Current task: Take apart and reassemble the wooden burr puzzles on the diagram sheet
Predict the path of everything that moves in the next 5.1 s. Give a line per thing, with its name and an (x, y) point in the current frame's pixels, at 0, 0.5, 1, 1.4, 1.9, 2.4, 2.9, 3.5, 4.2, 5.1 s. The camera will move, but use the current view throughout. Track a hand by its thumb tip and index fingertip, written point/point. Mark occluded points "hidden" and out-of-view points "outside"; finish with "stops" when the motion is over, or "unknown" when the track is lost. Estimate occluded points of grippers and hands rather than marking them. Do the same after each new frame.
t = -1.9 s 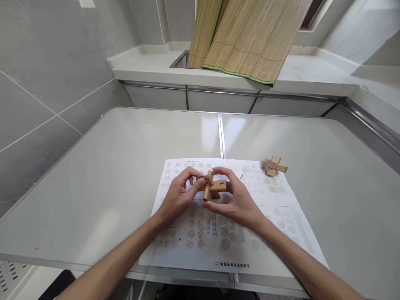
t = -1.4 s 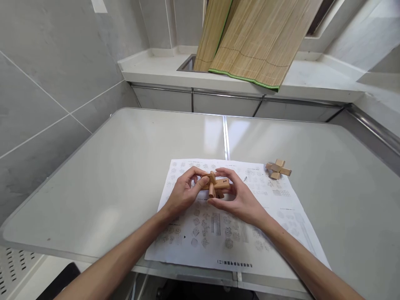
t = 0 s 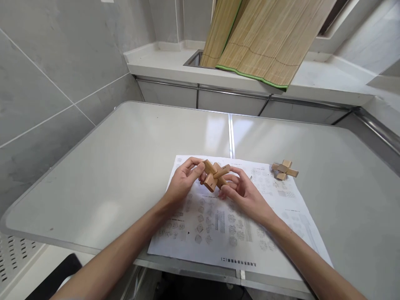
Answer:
brown flat-slat wooden burr puzzle: (215, 175) (220, 166) (260, 154) (262, 156) stops
left hand: (207, 164)/(205, 170) (205, 162)/(206, 159) (209, 166)/(208, 165) (209, 167)/(208, 165) (210, 167)/(209, 168) (209, 166)/(206, 168) (190, 162)/(188, 163) (175, 166)/(174, 171) (174, 163)/(169, 181) (174, 163)/(168, 179)
right hand: (221, 185)/(221, 171) (228, 174)/(226, 185) (257, 159)/(255, 164) (258, 158)/(257, 165) (231, 167)/(229, 180) (228, 171)/(227, 184) (226, 177)/(225, 189) (223, 182)/(222, 193) (226, 181)/(225, 192) (293, 156)/(282, 173)

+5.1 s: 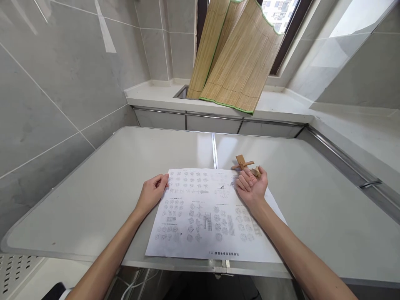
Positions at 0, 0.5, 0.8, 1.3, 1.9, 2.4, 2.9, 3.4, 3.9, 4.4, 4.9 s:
pale blocky wooden burr puzzle: (256, 172) (255, 171) (254, 171) (251, 166) (221, 183) (214, 178) (212, 176) (211, 174) (216, 173) (217, 168) (216, 167)
left hand: (169, 175)/(164, 190) (168, 175)/(164, 190) (168, 175)/(164, 190) (168, 175)/(164, 190) (225, 199)/(221, 171) (218, 187)/(216, 170) (218, 184)/(212, 171) (217, 183)/(211, 171) (218, 188)/(212, 174) (204, 179)/(196, 171) (201, 177)/(197, 165)
right hand: (259, 163)/(253, 177) (259, 162)/(253, 173) (256, 162)/(251, 170) (237, 166)/(229, 171) (214, 190)/(217, 195) (212, 184)/(214, 193) (214, 181)/(211, 184) (215, 176)/(213, 175) (218, 174)/(216, 172) (221, 172)/(220, 172) (221, 171)/(220, 171)

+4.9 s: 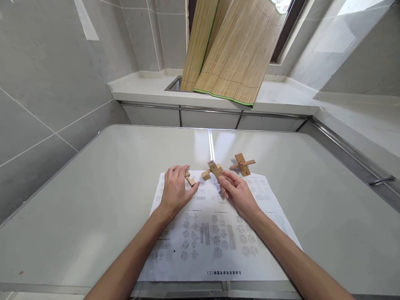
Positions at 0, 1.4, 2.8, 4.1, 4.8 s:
pale blocky wooden burr puzzle: (214, 171) (203, 183) hidden hidden hidden
pale notched wooden block: (189, 179) (164, 179) stops
pale notched wooden block: hidden hidden (194, 193) (170, 178) (168, 180)
pale notched wooden block: hidden hidden (200, 191) hidden (174, 182)
left hand: (197, 182)/(191, 168) (200, 189)/(199, 197) (201, 199)/(202, 186) (191, 189)/(197, 187) (196, 202)/(200, 207)
right hand: (219, 177)/(218, 174) (208, 189)/(207, 186) (204, 197)/(199, 196) (213, 184)/(211, 187) (241, 167)/(242, 167)

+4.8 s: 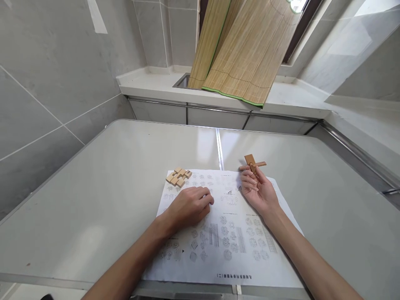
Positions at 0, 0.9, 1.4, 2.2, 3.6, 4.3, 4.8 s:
brown flat-slat wooden burr puzzle: (252, 165) (226, 187) (220, 197) (214, 192) (212, 191) (213, 191) (214, 187)
left hand: (204, 200)/(209, 206) (221, 202)/(217, 180) (216, 215)/(224, 201) (221, 209)/(211, 183) (222, 206)/(213, 179) (222, 208)/(213, 180) (221, 209)/(214, 172)
right hand: (251, 167)/(253, 167) (235, 197)/(249, 209) (230, 206)/(242, 224) (220, 186)/(217, 190) (220, 187)/(216, 189) (221, 186)/(217, 190) (225, 190)/(223, 188)

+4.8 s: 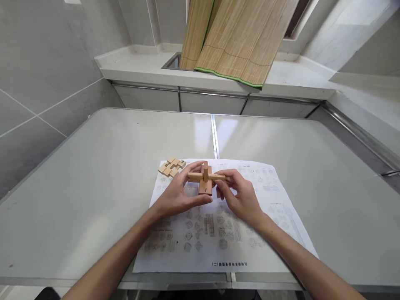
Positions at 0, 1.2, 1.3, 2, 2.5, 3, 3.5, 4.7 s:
right hand: (217, 181)/(215, 178) (213, 183)/(214, 185) (211, 185)/(213, 188) (213, 177)/(215, 185) (212, 181)/(215, 188) (213, 182)/(212, 186) (213, 179)/(209, 183) (214, 181)/(210, 178)

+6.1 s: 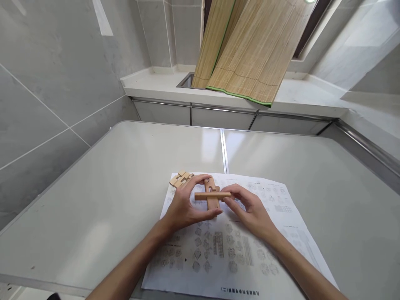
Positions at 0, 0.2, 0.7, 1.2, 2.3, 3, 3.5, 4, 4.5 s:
brown C-notched wooden slat: hidden hidden (211, 199) (210, 200) hidden (216, 200) (204, 188) (204, 192) (204, 195)
brown slotted wooden slat: hidden hidden hidden hidden (223, 210) (239, 196) (232, 211) (229, 208) (225, 207)
left hand: (221, 212)/(212, 178) (223, 214)/(214, 180) (218, 207)/(216, 184) (217, 202)/(217, 184) (212, 206)/(211, 213) (216, 202)/(215, 207) (206, 192)/(199, 202) (206, 195)/(204, 187) (207, 196)/(203, 184)
right hand: (225, 198)/(220, 195) (224, 198)/(221, 199) (225, 200)/(222, 200) (224, 201)/(222, 202) (225, 207)/(217, 206) (239, 192)/(232, 195) (226, 191)/(233, 202) (226, 192)/(227, 195) (226, 193)/(226, 194)

